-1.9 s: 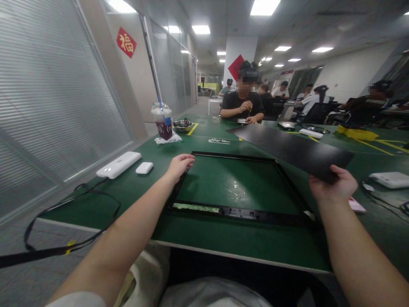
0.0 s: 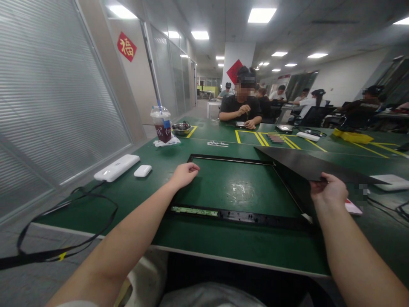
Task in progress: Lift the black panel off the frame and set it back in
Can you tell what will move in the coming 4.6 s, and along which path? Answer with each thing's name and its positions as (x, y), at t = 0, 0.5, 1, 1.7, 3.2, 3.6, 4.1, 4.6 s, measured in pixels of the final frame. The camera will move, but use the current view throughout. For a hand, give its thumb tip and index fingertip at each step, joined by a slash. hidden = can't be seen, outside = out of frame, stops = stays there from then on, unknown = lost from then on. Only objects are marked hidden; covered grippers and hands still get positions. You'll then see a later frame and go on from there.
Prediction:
black flat panel: (310, 166) (277, 166) (243, 166) (236, 172) (236, 176) stops
left hand: (198, 173)/(200, 172) (192, 156)/(192, 159) (188, 161)/(191, 153) (197, 165)/(190, 158) (197, 169)/(191, 162) stops

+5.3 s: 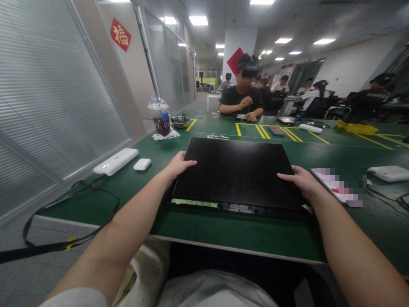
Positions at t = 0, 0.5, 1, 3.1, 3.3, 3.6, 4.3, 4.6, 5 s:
left hand: (198, 163)/(191, 156) (198, 163)/(191, 156) (198, 162)/(191, 156) (197, 164)/(190, 160) (197, 165)/(190, 163) (198, 169)/(191, 164) (197, 168)/(188, 162) stops

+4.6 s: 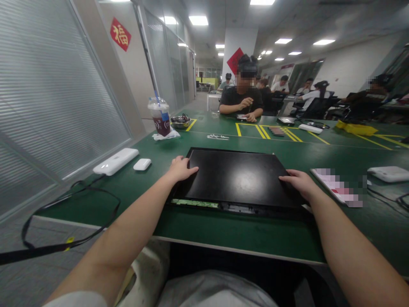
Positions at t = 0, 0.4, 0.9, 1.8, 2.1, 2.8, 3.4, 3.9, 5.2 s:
black flat panel: (234, 176) (234, 176) (234, 176) (233, 176) (233, 176) (235, 176) (231, 171) (229, 169) (228, 165)
right hand: (278, 177)/(278, 172) (278, 177)/(281, 171) (280, 173)/(280, 167) (287, 177)/(286, 170) (280, 178)/(280, 174) (281, 179)/(282, 174) (282, 178)/(282, 174) (280, 178)/(279, 173) (279, 177)/(278, 174)

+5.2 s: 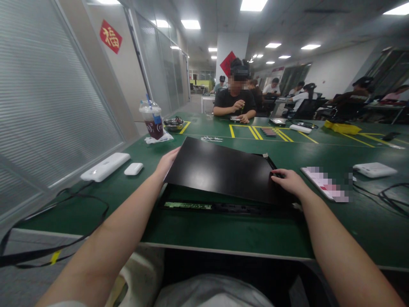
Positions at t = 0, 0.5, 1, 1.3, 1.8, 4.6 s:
black flat panel: (221, 167) (222, 166) (220, 167) (221, 167) (223, 168) (300, 162)
right hand: (272, 177)/(271, 173) (271, 176)/(272, 172) (272, 174)/(273, 171) (273, 171)/(272, 174) (274, 170)/(275, 170) (306, 175)/(313, 170)

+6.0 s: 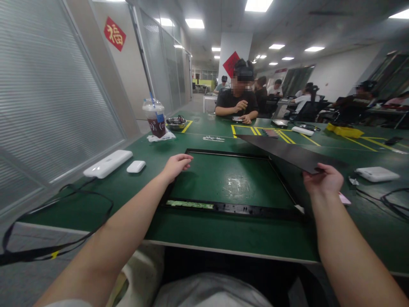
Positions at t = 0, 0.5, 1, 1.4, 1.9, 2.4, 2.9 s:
black flat panel: hidden (255, 155) (241, 157) (235, 155) (232, 166) (232, 169) (233, 171)
left hand: (192, 161)/(192, 159) (182, 148)/(189, 153) (185, 155)/(184, 145) (187, 154)/(182, 147) (190, 159)/(184, 155) (196, 164)/(186, 156) (196, 167)/(187, 159)

